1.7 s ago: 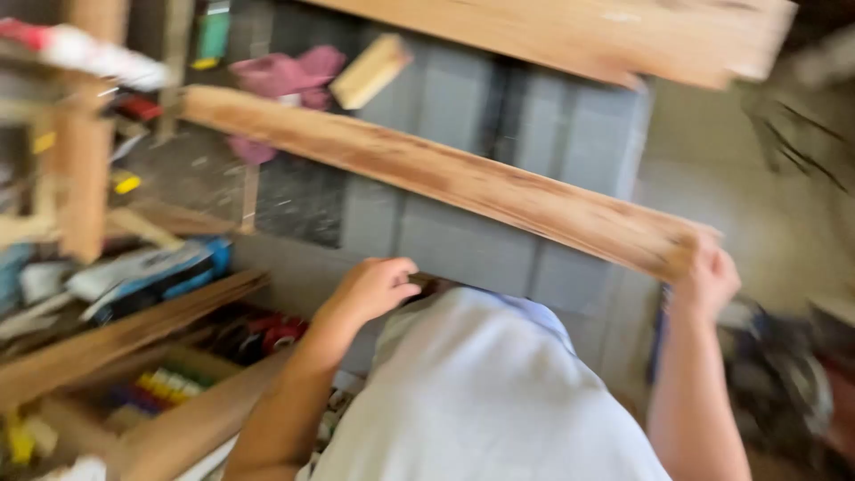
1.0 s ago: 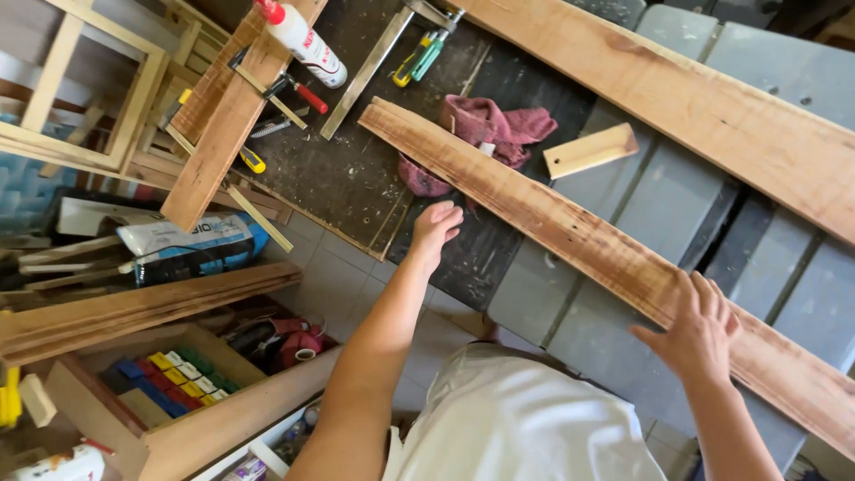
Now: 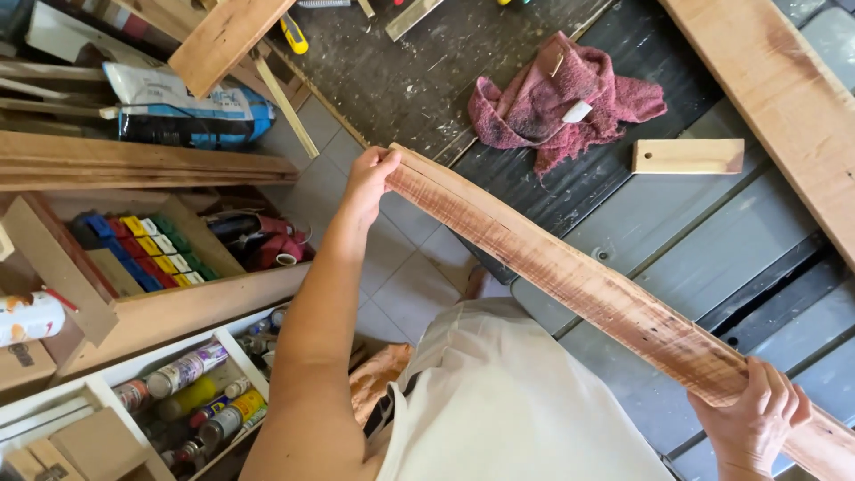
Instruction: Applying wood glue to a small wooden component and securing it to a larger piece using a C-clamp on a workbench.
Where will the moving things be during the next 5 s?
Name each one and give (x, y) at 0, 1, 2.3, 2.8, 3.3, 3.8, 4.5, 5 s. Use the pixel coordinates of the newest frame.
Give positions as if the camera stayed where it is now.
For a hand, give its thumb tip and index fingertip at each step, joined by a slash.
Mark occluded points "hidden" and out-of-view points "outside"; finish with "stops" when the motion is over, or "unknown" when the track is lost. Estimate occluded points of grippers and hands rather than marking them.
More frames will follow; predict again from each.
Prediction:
long narrow wooden plank: (625, 310) (605, 292) (533, 232) (549, 246) (519, 213) (507, 198) (529, 187) (524, 187)
left hand: (399, 152)/(395, 162) (395, 159)/(394, 123) (378, 102)/(373, 91) (377, 108)/(370, 91) (401, 128)/(409, 92) (363, 114)/(368, 73) (382, 79)/(382, 53) (384, 79)/(381, 41)
right hand: (695, 384)/(754, 361) (658, 369)/(735, 350) (552, 300)/(563, 279) (435, 192)/(443, 144) (429, 180)/(437, 137) (419, 171)/(438, 129) (451, 137)/(463, 135) (445, 145)/(456, 138)

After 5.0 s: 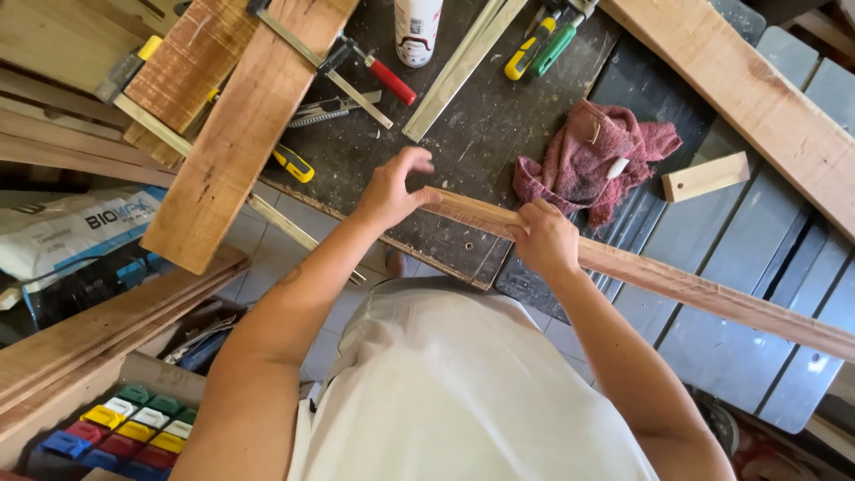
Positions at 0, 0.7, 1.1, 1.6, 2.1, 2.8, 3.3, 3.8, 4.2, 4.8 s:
long narrow wooden plank: (648, 274) (643, 281) (641, 287) (638, 290) (641, 283) (636, 279) (645, 263) (531, 208) (526, 217) (514, 220)
white glue bottle with red cap: (417, 25) (417, 25) (417, 25) (417, 25) (417, 25) (417, 25) (417, 25) (414, 28) (335, 242) (354, 208)
left hand: (446, 196)/(429, 159) (439, 222)/(437, 210) (439, 224)/(440, 215) (435, 230)/(432, 220) (434, 230)/(436, 209) (433, 190)/(441, 179) (437, 59)/outside (421, 57)/outside (349, 258)/(345, 216) (365, 212)/(382, 177)
right hand: (512, 233)/(521, 224) (508, 246)/(514, 237) (506, 254)/(516, 243) (469, 239)/(477, 234) (458, 228)/(465, 225) (446, 200)/(455, 192) (449, 182)/(456, 179) (452, 174)/(460, 179) (447, 178)/(447, 180) (443, 179)/(444, 183)

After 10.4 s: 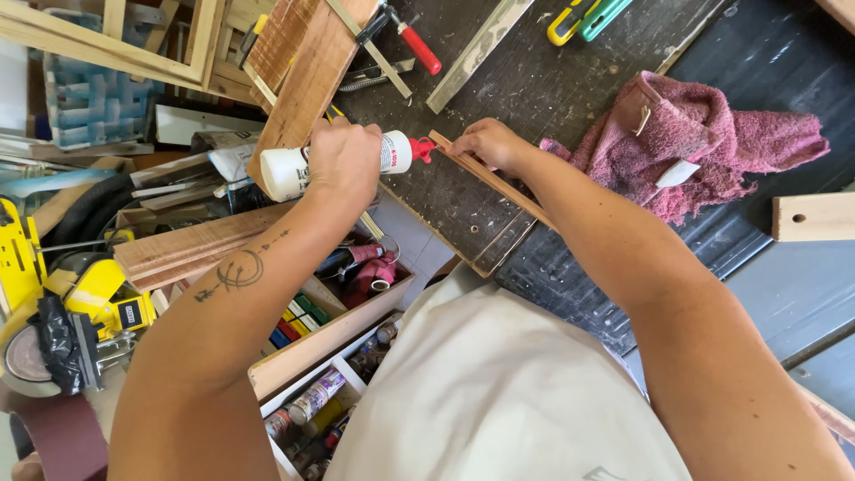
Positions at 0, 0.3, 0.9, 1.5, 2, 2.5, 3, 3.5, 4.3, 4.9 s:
white glue bottle with red cap: (343, 162) (345, 166) (357, 176) (376, 192) (398, 206) (406, 215) (418, 219) (380, 199) (357, 184) (341, 174)
left hand: (360, 168)/(362, 146) (358, 169)/(363, 150) (368, 178)/(375, 161) (383, 192)/(393, 179) (406, 207)/(416, 197) (412, 219)/(423, 207) (425, 221)/(435, 210) (385, 200)/(395, 188) (366, 186)/(372, 169) (353, 183)/(355, 156)

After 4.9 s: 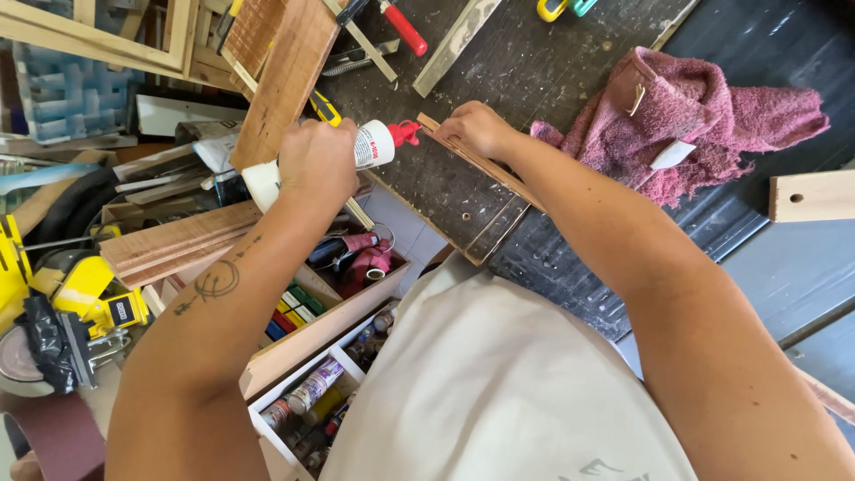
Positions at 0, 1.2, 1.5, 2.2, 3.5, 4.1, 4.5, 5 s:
white glue bottle with red cap: (326, 160) (364, 184) (385, 196) (429, 225) (350, 174) (350, 175) (339, 168) (325, 156)
left hand: (339, 170)/(340, 142) (371, 187)/(381, 174) (394, 201)/(403, 187) (435, 232)/(451, 219) (357, 184)/(363, 165) (359, 176)/(364, 161) (350, 173)/(354, 153) (342, 169)/(341, 141)

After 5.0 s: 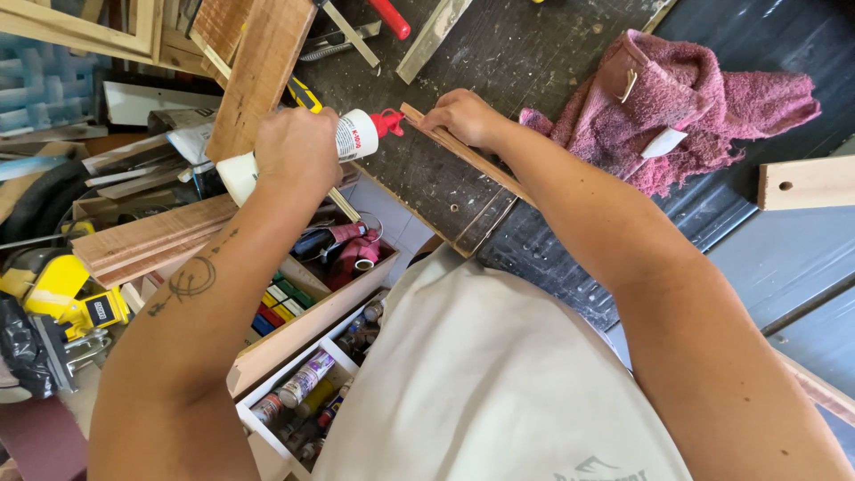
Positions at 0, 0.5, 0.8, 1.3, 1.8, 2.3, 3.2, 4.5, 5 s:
long narrow wooden plank: (520, 191) (521, 193) (531, 188) (522, 196) (498, 188) (489, 191) (648, 284) (617, 315) (614, 316)
white glue bottle with red cap: (305, 152) (288, 143) (302, 93) (311, 86) (313, 79) stops
left hand: (324, 165)/(322, 136) (316, 168)/(293, 130) (345, 103)/(300, 78) (354, 105)/(321, 80) (407, 146)/(402, 102) (412, 120)/(416, 115) (422, 120)/(416, 108) (402, 150)/(405, 150) (399, 173)/(426, 130)
right hand: (421, 124)/(432, 128) (424, 124)/(434, 128) (440, 125)/(439, 129) (437, 121)/(449, 126) (437, 126)/(445, 127) (416, 138)/(427, 124) (575, 221)/(595, 206) (553, 256)/(550, 235) (523, 274)/(541, 220)

